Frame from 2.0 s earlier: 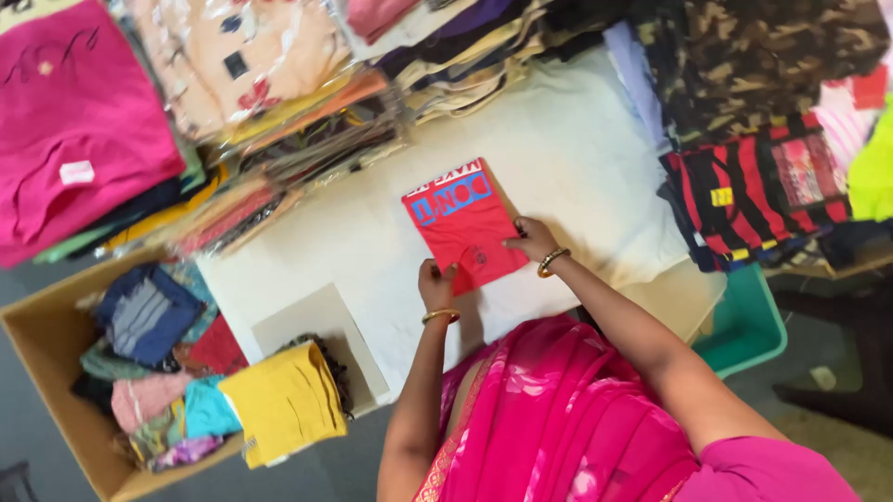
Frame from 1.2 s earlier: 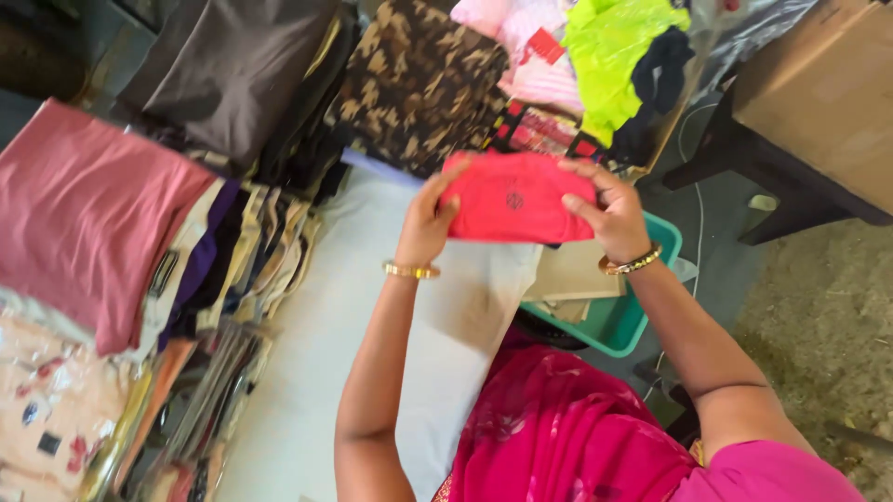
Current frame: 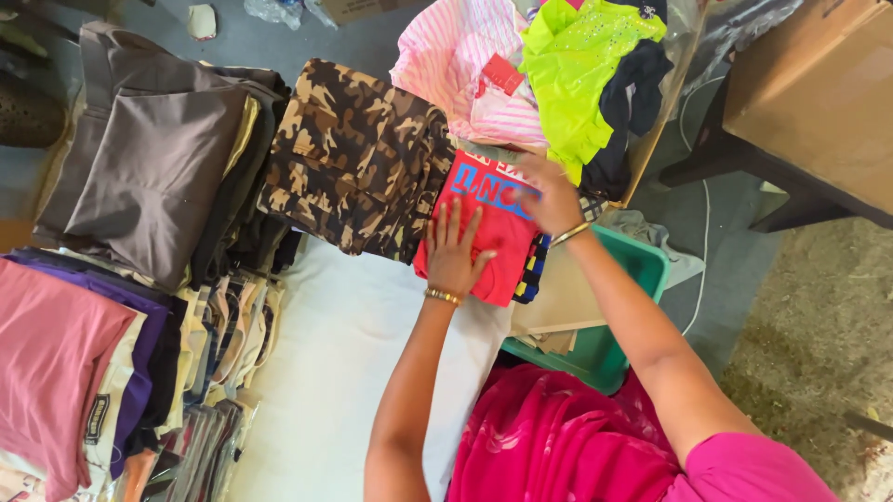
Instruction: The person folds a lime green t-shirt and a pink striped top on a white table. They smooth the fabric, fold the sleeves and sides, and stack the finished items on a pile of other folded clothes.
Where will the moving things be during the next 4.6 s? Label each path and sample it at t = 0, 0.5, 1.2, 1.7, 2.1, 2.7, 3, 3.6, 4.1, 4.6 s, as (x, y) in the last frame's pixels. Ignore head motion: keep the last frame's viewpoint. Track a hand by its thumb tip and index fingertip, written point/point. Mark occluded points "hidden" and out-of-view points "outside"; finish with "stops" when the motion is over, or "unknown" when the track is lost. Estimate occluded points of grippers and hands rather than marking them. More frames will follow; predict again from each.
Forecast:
red printed t-shirt: (483, 223) (494, 196) stops
lime green t-shirt: (582, 72) (587, 44) (600, 24) (332, 326) (300, 460) outside (367, 450) (397, 386) (330, 385) (341, 357)
left hand: (498, 251)/(478, 208) (459, 320)/(456, 301) (426, 340)/(423, 327) (379, 354)/(335, 350) (312, 494)/(294, 492) outside (294, 487)/(271, 496) (410, 398)/(400, 415) (310, 434)/(286, 443) (393, 436)/(371, 425)
right hand: (514, 195)/(516, 168) (574, 112)/(574, 110) (620, 49)/(624, 49) (406, 288)/(394, 313) (302, 320)/(295, 335) (363, 309)/(358, 318) (382, 292)/(368, 289) (427, 324)/(420, 321) (349, 264)/(326, 245) (435, 272)/(417, 256)

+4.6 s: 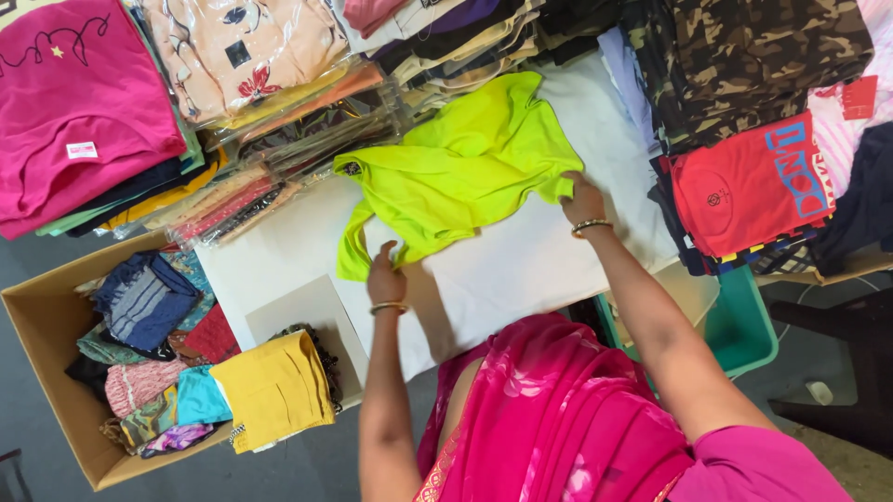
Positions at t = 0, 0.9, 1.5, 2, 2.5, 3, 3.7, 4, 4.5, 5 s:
lime green t-shirt: (458, 167) (466, 196) (471, 192) (472, 185) (470, 190) (474, 209) (481, 208) (479, 210) stops
left hand: (395, 267)/(392, 241) (350, 255)/(357, 239) (399, 270)/(385, 283) (405, 262)/(385, 254) (368, 284)/(367, 287) (374, 310)/(369, 302) (360, 183)/(349, 166) (492, 284)/(494, 247) (411, 300)/(382, 280) (400, 309)/(402, 300)
right hand: (560, 198)/(564, 173) (596, 211)/(583, 202) (577, 203)/(591, 190) (585, 200)/(588, 180) (592, 187)/(597, 181) (599, 214)/(602, 197) (574, 241)/(569, 223) (517, 235)/(519, 218) (500, 226)/(499, 193) (562, 217)/(562, 199)

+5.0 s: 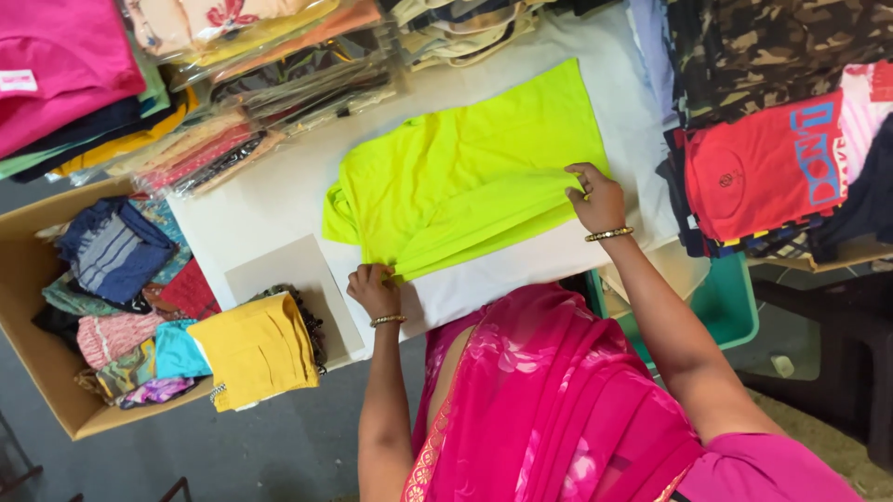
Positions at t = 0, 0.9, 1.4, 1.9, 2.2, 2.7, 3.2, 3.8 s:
lime green t-shirt: (472, 176) (483, 175) (487, 176) (487, 179) (485, 178) (492, 197) (500, 193) (463, 173)
left hand: (387, 279)/(389, 271) (393, 282)/(385, 259) (343, 204)/(340, 197) (270, 143)/(252, 133) (266, 143)/(244, 136) (414, 288)/(408, 275) (380, 186)/(370, 202) (354, 193)/(336, 186)
right hand: (567, 193)/(569, 173) (608, 199)/(622, 170) (588, 110)/(587, 83) (574, 84)/(571, 73) (580, 76)/(580, 71) (604, 124)/(599, 121) (590, 117)/(591, 107) (544, 121)/(540, 96)

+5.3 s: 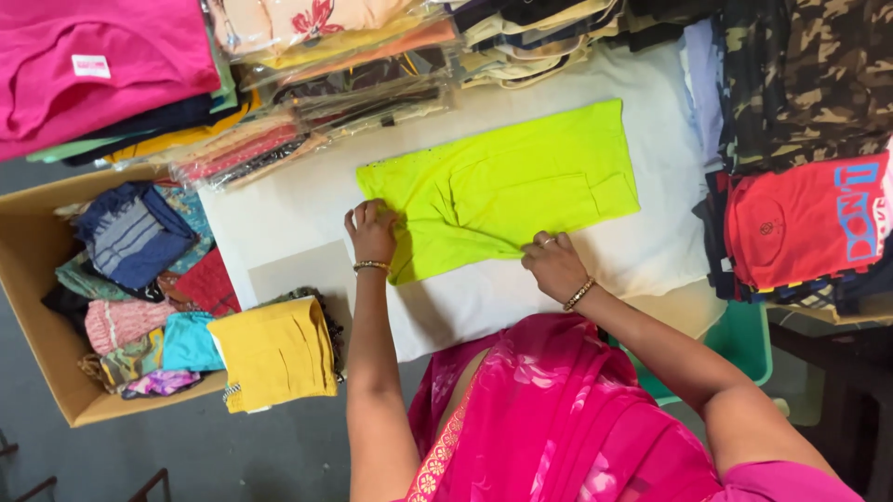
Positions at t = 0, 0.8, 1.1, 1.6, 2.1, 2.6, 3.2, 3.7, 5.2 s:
lime green t-shirt: (502, 188) (498, 187) (499, 188) (506, 194) (517, 198) (523, 192) stops
left hand: (393, 221)/(393, 217) (393, 215)/(401, 206) (399, 209)/(400, 205) (409, 201)/(402, 194) (411, 196)/(401, 192) (415, 186)/(412, 158) (427, 202)/(406, 192) (444, 209)/(438, 184) (480, 238)/(479, 222)
right hand: (537, 268)/(529, 264) (530, 264)/(538, 244) (548, 242)/(553, 236) (599, 184)/(608, 178) (606, 129)/(620, 123) (600, 132)/(613, 111) (631, 150)/(649, 131) (629, 133)/(638, 121) (590, 206)/(599, 190)

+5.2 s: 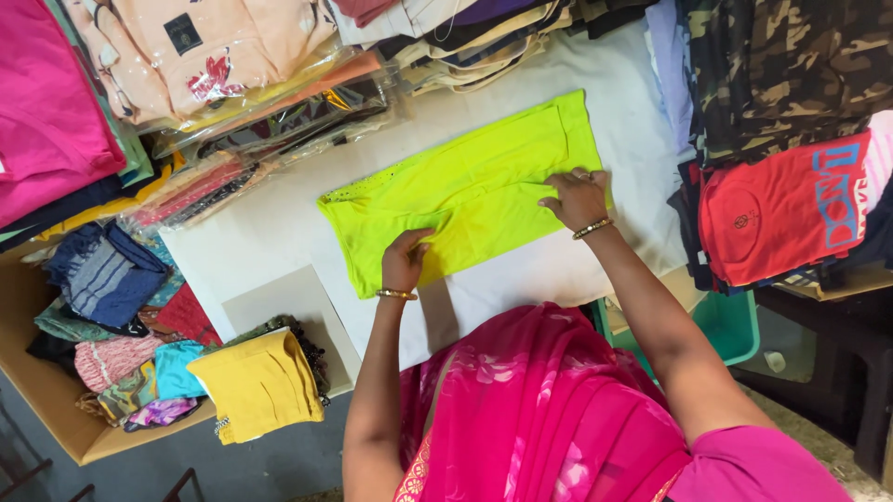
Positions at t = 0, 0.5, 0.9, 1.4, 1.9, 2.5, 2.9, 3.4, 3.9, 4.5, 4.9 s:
lime green t-shirt: (467, 195) (466, 192) (469, 188) (465, 187) (467, 188) (465, 211) (442, 224) (383, 237) (358, 229) (343, 232) (352, 236)
left hand: (427, 245)/(425, 230) (410, 238)/(418, 210) (402, 241)/(400, 217) (433, 229)/(416, 201) (435, 226)/(416, 198) (537, 187)/(537, 164) (489, 202)/(509, 186) (336, 231)/(371, 208) (339, 272)/(326, 264) (320, 287)/(298, 279) (331, 281)/(320, 279)
right hand: (540, 203)/(548, 186) (545, 198)/(555, 189) (535, 196)/(541, 176) (541, 177)/(543, 141) (552, 166)/(578, 129) (572, 176)/(584, 143) (508, 220)/(507, 181) (357, 262)/(350, 221) (306, 207)/(287, 185) (284, 204)/(279, 193) (304, 204)/(291, 201)

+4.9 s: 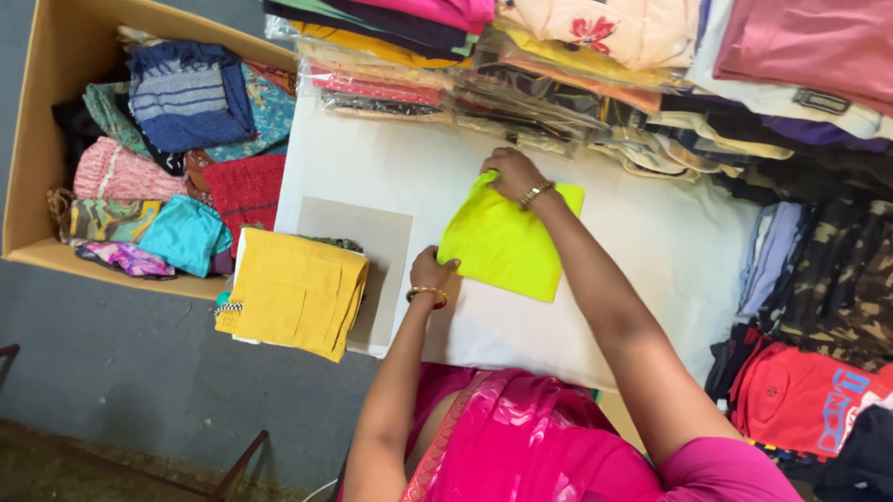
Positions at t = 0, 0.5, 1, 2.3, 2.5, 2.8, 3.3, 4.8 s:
lime green t-shirt: (511, 240) (620, 254) (602, 266) (585, 262) (581, 258) (576, 256) (577, 253) (591, 252)
left hand: (458, 262)/(441, 253) (552, 242)/(561, 231) (530, 321)/(557, 316) (536, 226)/(528, 201) (524, 265)/(518, 248) (518, 264)/(527, 271) (538, 279)/(539, 282) (537, 291)/(522, 267)
right hand: (492, 185)/(484, 174) (689, 256)/(697, 242) (648, 347)/(638, 338) (632, 240)/(650, 227) (628, 277)/(636, 268) (631, 282)/(621, 287) (616, 295)/(611, 295) (627, 305)/(640, 296)

